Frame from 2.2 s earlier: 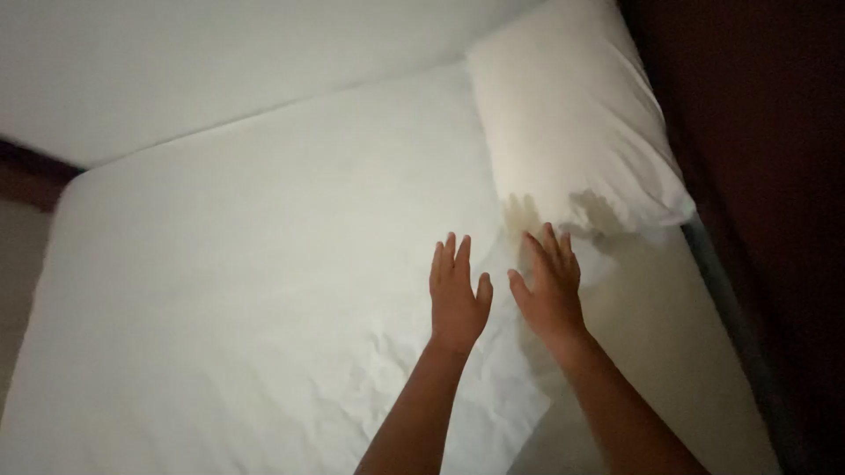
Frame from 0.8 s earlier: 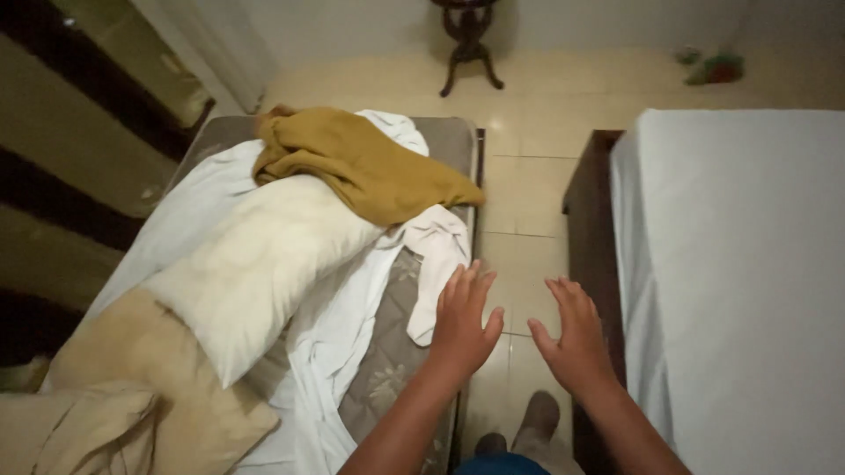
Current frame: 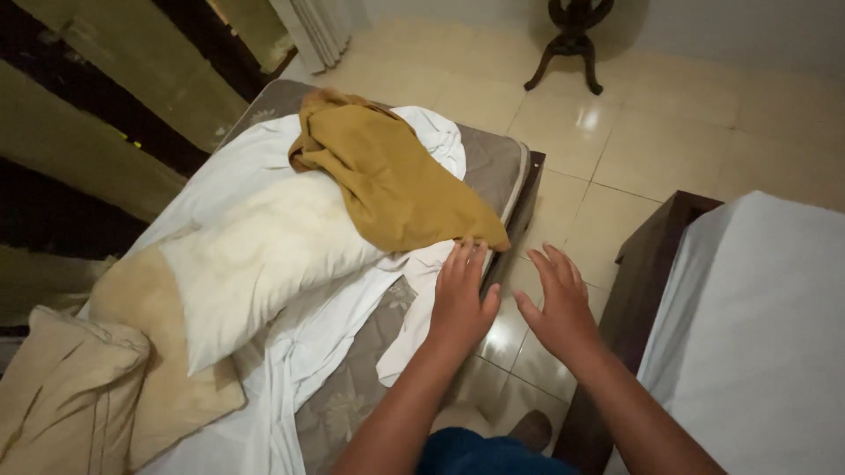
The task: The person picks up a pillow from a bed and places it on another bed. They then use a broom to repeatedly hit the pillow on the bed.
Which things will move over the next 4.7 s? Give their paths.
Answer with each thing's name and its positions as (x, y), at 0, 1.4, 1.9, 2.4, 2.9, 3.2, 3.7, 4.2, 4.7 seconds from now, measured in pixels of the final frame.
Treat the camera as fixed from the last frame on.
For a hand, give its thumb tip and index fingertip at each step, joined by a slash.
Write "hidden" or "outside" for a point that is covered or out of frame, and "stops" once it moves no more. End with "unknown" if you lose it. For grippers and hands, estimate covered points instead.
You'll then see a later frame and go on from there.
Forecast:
stained cream pillow: (264, 257) (264, 257) (210, 129) (263, 324) outside outside outside outside hidden
left hand: (496, 288)/(485, 243) (324, 182)/(288, 190) (247, 181)/(226, 209) (320, 371)/(301, 402) outside outside outside outside (771, 372)/(800, 328)
right hand: (518, 294)/(529, 253) (331, 149)/(315, 123) (278, 142)/(281, 148) (287, 258)/(271, 266) outside outside outside outside (785, 411)/outside

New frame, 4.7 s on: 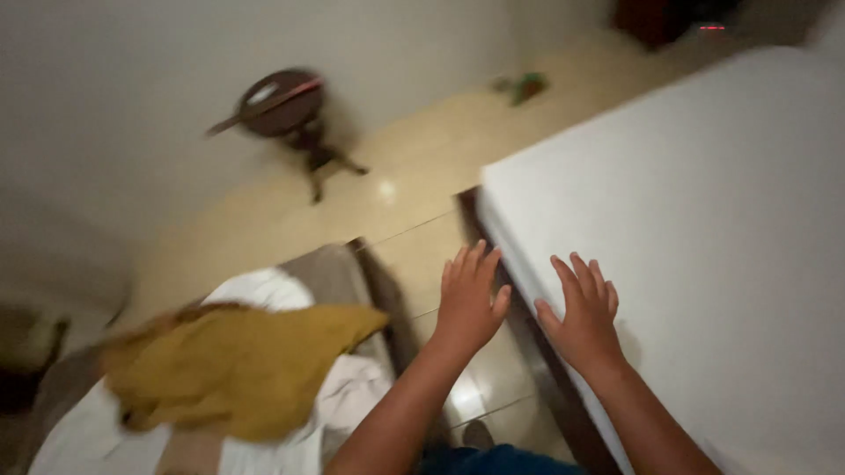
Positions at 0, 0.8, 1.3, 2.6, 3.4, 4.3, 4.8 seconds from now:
stick broom with red handle: (268, 106) (268, 106) (268, 106) (244, 147) (354, 68) (536, 232) (686, 375)
left hand: (507, 292)/(497, 252) (290, 286)/(269, 260) (205, 166)/(188, 148) (272, 146)/(259, 127) (382, 118)/(401, 99) (482, 308)/(517, 332) (573, 420)/(592, 458)
right hand: (539, 306)/(553, 261) (341, 279)/(336, 242) (253, 172)/(248, 144) (312, 138)/(314, 139) (400, 138)/(410, 124) (470, 337)/(489, 346) (544, 445)/(561, 464)

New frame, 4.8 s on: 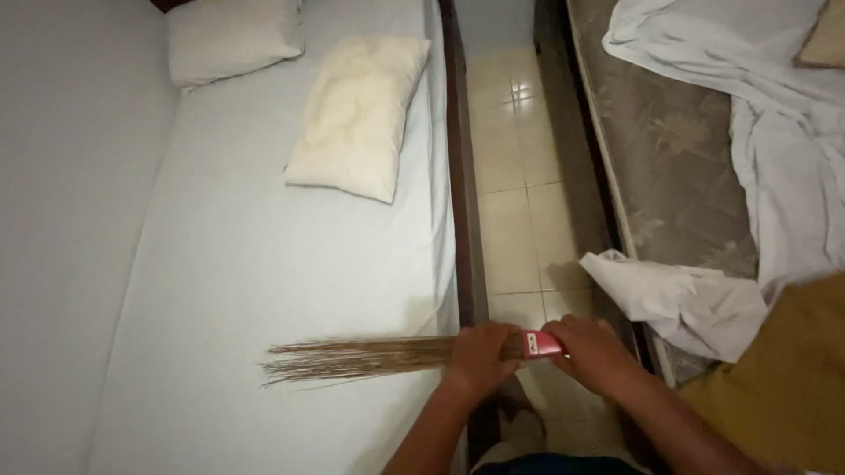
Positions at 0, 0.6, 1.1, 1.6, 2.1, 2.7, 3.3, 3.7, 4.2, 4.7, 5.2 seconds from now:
stained cream pillow: (359, 116) (359, 116) (359, 116) (359, 116) (380, 91) (369, 44) stops
stick broom with red handle: (420, 354) (410, 157) (395, 0) (334, 27) (318, 31) outside outside outside outside outside outside
left hand: (519, 364)/(520, 333) (500, 207)/(502, 183) (478, 64)/(471, 54) (378, 133)/(346, 149) (378, 118)/(370, 149) (414, 82)/(390, 101) (413, 91)/(403, 92) (415, 78)/(393, 84) (415, 93)/(392, 93) (413, 93)/(396, 98) (417, 87)/(390, 89)
right hand: (552, 358)/(544, 339) (531, 210)/(519, 201) (489, 110)/(488, 105) (424, 73)/(420, 65) (411, 46)/(410, 46) (432, 45)/(429, 45) (445, 32)/(443, 34) (437, 38)/(436, 40) (435, 32)/(433, 34) (443, 47)/(443, 52) (446, 32)/(451, 32)

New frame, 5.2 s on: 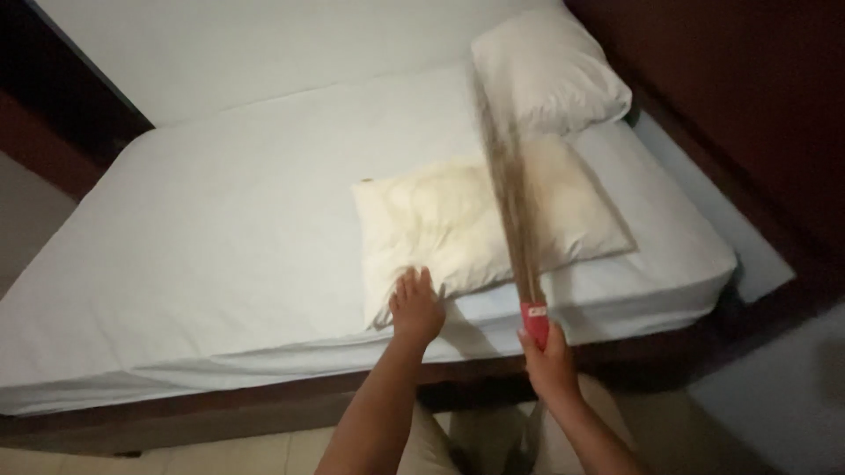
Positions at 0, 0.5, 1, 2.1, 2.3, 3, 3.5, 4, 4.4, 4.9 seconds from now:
stick broom with red handle: (512, 211) (562, 179) (555, 240) (484, 222) (482, 216) (471, 231) (485, 204) (446, 229) (448, 201) (429, 194)
left hand: (432, 306)/(424, 270) (444, 305)/(423, 268) (448, 307)/(430, 267) (448, 296)/(434, 261) (447, 291)/(436, 257) (424, 312)/(411, 275) (427, 307)/(403, 272) (424, 279)/(402, 249) (419, 282)/(398, 251) (403, 287)/(392, 253)
right hand: (523, 331)/(534, 339) (540, 323)/(546, 324) (543, 327)/(539, 340) (499, 330)/(505, 333) (492, 321)/(498, 326) (488, 339)/(495, 350) (502, 340)/(509, 341) (474, 327)/(481, 332) (469, 304)/(477, 313) (463, 316)/(474, 322)

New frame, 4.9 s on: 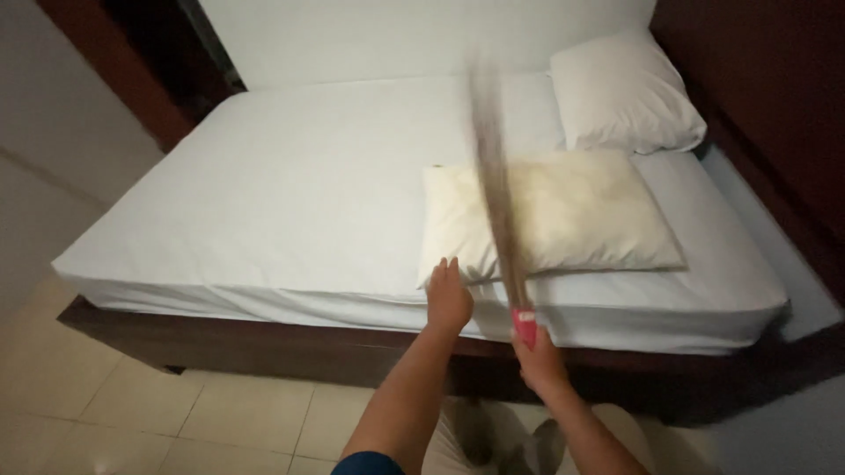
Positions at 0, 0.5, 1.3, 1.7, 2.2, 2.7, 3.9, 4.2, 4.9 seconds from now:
stick broom with red handle: (502, 211) (481, 249) (554, 223) (565, 217) (509, 252) (529, 235) (505, 265) (502, 260) (511, 222)
left hand: (459, 293)/(453, 260) (469, 289)/(453, 260) (466, 291)/(452, 272) (470, 292)/(447, 265) (471, 298)/(457, 263) (468, 296)/(443, 262) (466, 301)/(428, 264) stops
right hand: (514, 331)/(523, 340) (505, 344)/(513, 344) (550, 355)/(558, 361) (571, 352)/(582, 348) (545, 365)/(552, 364) (567, 360)/(578, 349) (545, 372)/(557, 371) (531, 356)/(541, 353) (529, 312)/(539, 321)

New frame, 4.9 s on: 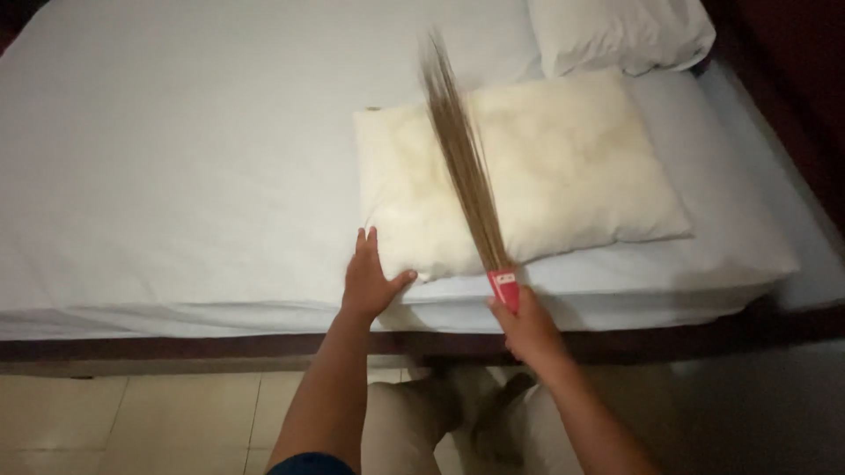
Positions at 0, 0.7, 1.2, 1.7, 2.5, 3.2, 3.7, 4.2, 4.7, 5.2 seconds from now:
stick broom with red handle: (471, 178) (527, 189) (610, 179) (683, 170) (474, 192) (455, 206) (455, 174) (440, 215) (496, 160) (496, 173)
left hand: (414, 273)/(371, 227) (411, 275)/(365, 229) (412, 280)/(369, 235) (410, 270)/(368, 228) (403, 260)/(380, 223) (364, 418)/(365, 412) (363, 457)/(358, 443) (369, 435)/(368, 431) (364, 465)/(365, 467) (366, 459)/(341, 474)
right hand: (491, 296)/(504, 304) (523, 306)/(522, 311) (587, 291)/(583, 299) (621, 285)/(623, 291) (488, 318)/(500, 320) (483, 311)/(491, 313) (487, 312)/(508, 311) (471, 318)/(476, 305) (496, 294)/(514, 294) (504, 313)/(522, 311)

